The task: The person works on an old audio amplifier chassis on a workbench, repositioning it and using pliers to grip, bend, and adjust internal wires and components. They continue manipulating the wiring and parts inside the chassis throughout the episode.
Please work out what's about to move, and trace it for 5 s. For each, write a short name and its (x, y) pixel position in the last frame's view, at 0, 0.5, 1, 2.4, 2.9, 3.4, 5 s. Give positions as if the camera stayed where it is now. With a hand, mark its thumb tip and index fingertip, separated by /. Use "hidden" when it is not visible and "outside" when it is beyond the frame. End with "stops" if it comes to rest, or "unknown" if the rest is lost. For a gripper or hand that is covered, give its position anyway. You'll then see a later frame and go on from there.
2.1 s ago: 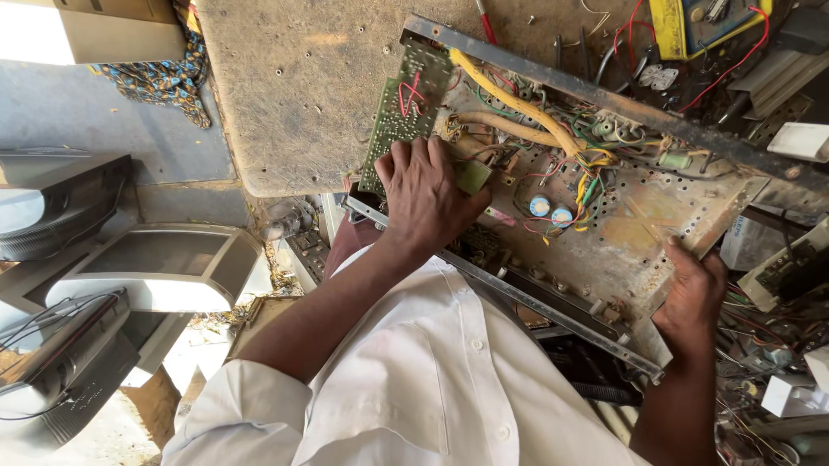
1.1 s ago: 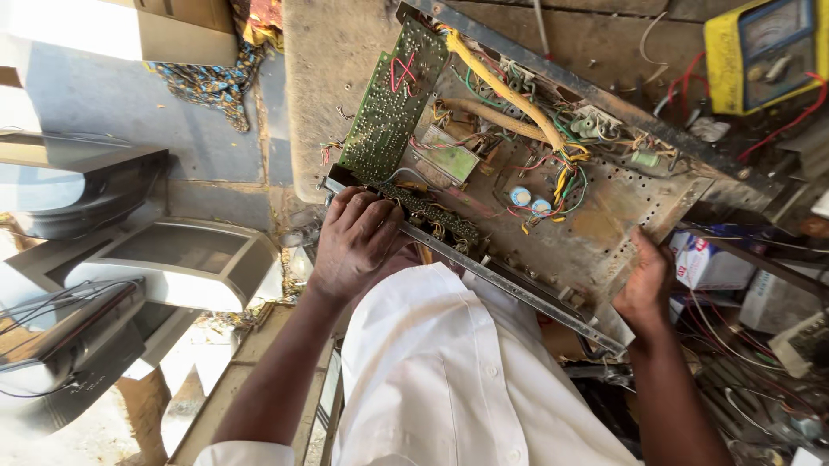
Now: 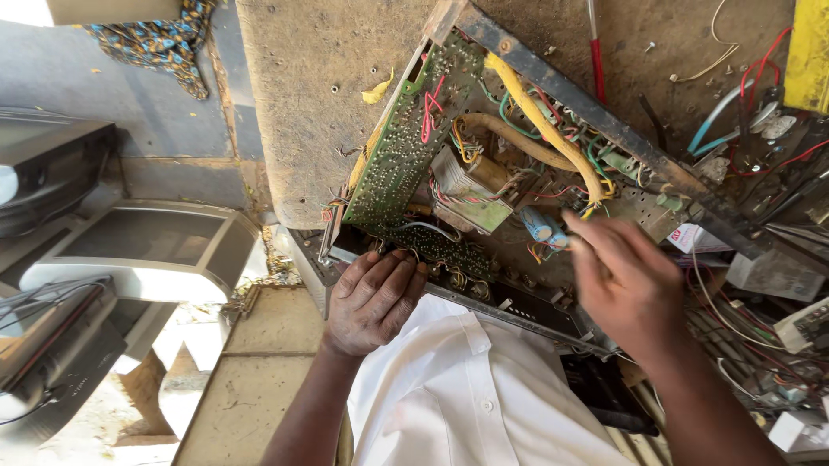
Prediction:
open metal amplifier chassis: (525, 201) (511, 200) (508, 190) (505, 199) (509, 199) (530, 211) hidden
left hand: (411, 283)/(424, 268) (416, 281)/(433, 270) (413, 275)/(433, 270) (411, 276)/(426, 277) (396, 273)/(403, 269) (424, 248)/(399, 221) unknown
right hand: (574, 243)/(571, 216) (543, 186)/(530, 148) (542, 196)/(531, 140) (645, 232)/(666, 205) (682, 259)/(695, 249) (672, 258)/(675, 253) (584, 212)/(595, 199)

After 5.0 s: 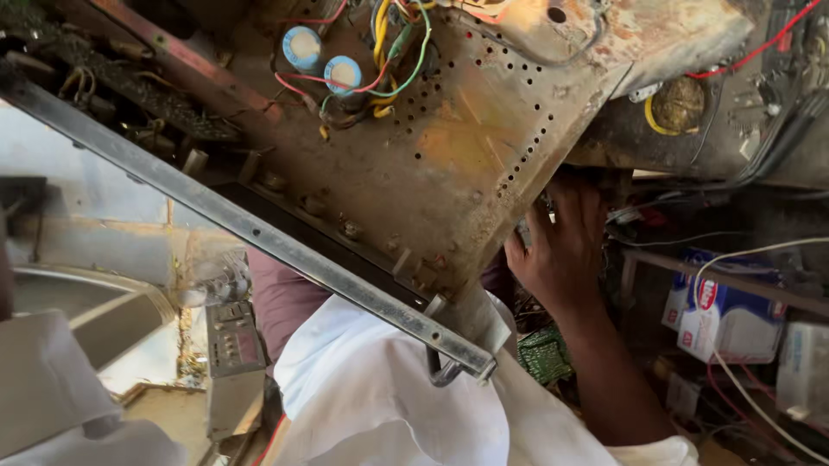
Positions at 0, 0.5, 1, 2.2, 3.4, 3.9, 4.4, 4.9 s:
open metal amplifier chassis: hidden hidden (421, 169) (265, 59) (307, 170) (268, 180) (310, 191) (361, 164)
wooden tool drawer: hidden (427, 237) (403, 261) (458, 259) stops
right hand: (517, 217)/(524, 186) (491, 283)/(500, 266) (473, 313)/(479, 297) (526, 282)/(560, 259) (508, 295)/(574, 259) (477, 314)/(541, 276) (506, 237)/(556, 220) (601, 169)/(622, 169)

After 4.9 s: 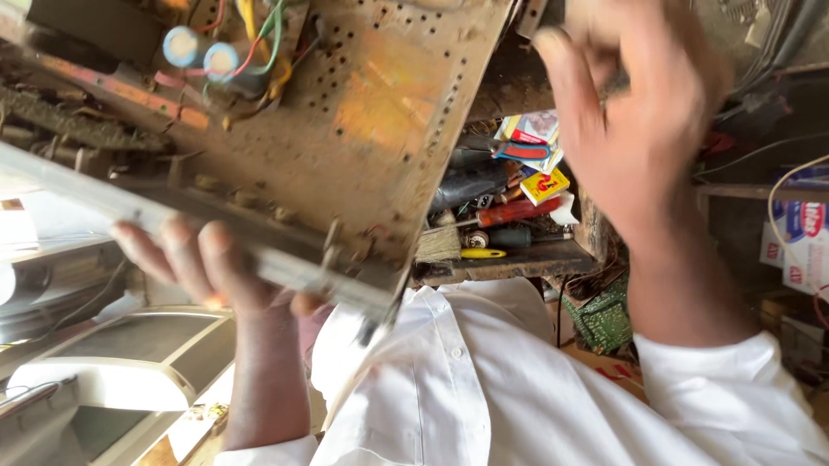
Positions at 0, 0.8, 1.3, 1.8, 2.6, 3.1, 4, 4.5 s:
open metal amplifier chassis: (246, 110) (207, 10) (206, 7) (228, 37) (243, 41) stops
blue and orange wire stripper pliers: (508, 148) (587, 140) (644, 135) outside outside outside outside outside
left hand: (308, 304)/(216, 242) (310, 213)/(106, 122) (251, 195)/(104, 99) (319, 241)/(161, 138) outside outside outside outside
right hand: (538, 60)/(559, 52) (550, 143)/(535, 108) (656, 158)/(656, 167) (722, 107)/(722, 100) outside outside outside outside

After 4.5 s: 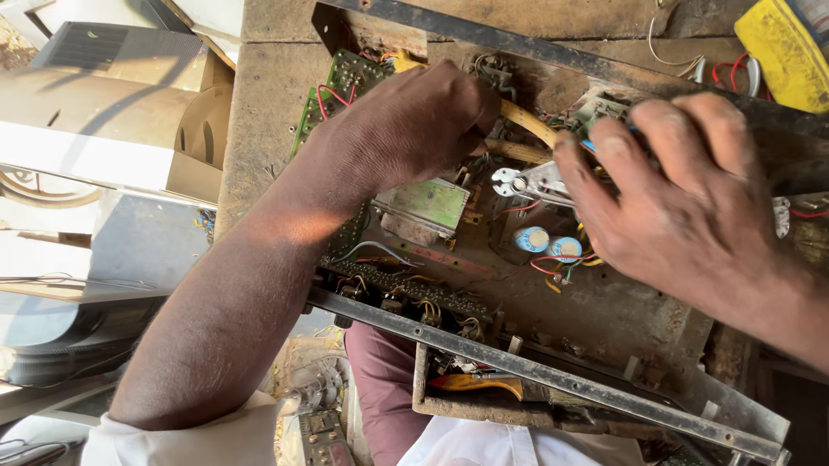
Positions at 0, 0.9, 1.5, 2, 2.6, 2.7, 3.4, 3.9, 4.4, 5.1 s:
blue and orange wire stripper pliers: (551, 184) (520, 187) (512, 191) (510, 192) (610, 193) (607, 192) (539, 195) (513, 193) stops
left hand: (482, 137)/(473, 132) (473, 150)/(462, 132) (476, 151)/(458, 132) (476, 149)/(462, 128) (470, 164)/(501, 129) (472, 168)/(494, 140) (469, 159)/(479, 133) (464, 157)/(483, 127) stops
right hand: (589, 176)/(576, 136) (559, 181)/(556, 138) (557, 188)/(563, 155) (555, 182)/(581, 180) (598, 211)/(587, 217) (600, 205)/(588, 214) (595, 186)/(568, 160) (555, 199)/(540, 152) (559, 210)/(543, 159) (558, 205)/(538, 153)

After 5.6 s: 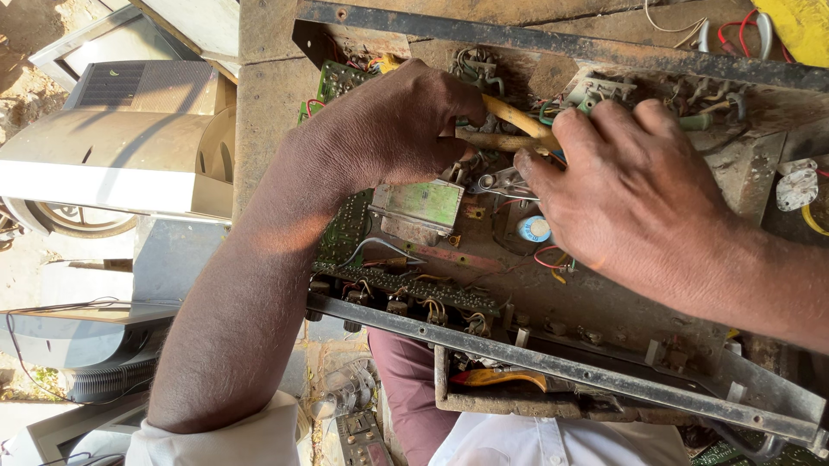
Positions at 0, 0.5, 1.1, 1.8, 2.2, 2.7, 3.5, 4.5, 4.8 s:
blue and orange wire stripper pliers: (510, 184) (535, 182) (654, 149) (622, 195) (630, 183) (639, 181) (570, 179) (518, 167) (517, 168)
left hand: (459, 154)/(472, 127) (463, 151)/(477, 122) (492, 168)/(487, 163) (485, 156)/(465, 153) (472, 177)/(485, 157) (476, 158)/(469, 164) (481, 151)/(465, 146) (488, 145)/(466, 139) (488, 145)/(468, 140)
right hand: (560, 191)/(547, 149) (547, 204)/(568, 175) (649, 183)/(661, 202) (619, 232)/(616, 215) (622, 229)/(618, 197) (633, 220)/(627, 198) (597, 217)/(593, 185) (560, 202)/(571, 178) (560, 210)/(571, 182)

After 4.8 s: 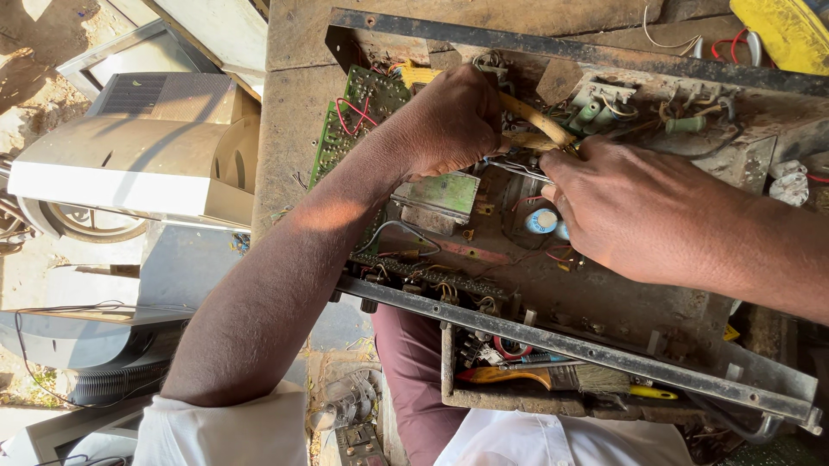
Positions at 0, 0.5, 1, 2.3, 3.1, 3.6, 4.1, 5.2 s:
blue and orange wire stripper pliers: (526, 168) (524, 170) (512, 168) (637, 145) (685, 98) (699, 83) (747, 120) (710, 141)
left hand: (498, 148)/(479, 143) (499, 149)/(480, 143) (503, 141)/(479, 137) (485, 169)/(476, 144) (475, 140)/(480, 130) (477, 186)/(473, 187) (479, 195)/(481, 184) (468, 172)/(465, 162)
right hand: (567, 207)/(576, 183) (583, 217)/(585, 170) (560, 186)/(555, 157) (673, 173)/(677, 144) (717, 132)/(667, 128) (745, 128)/(706, 109) (802, 175)/(721, 174) (758, 191)/(720, 172)

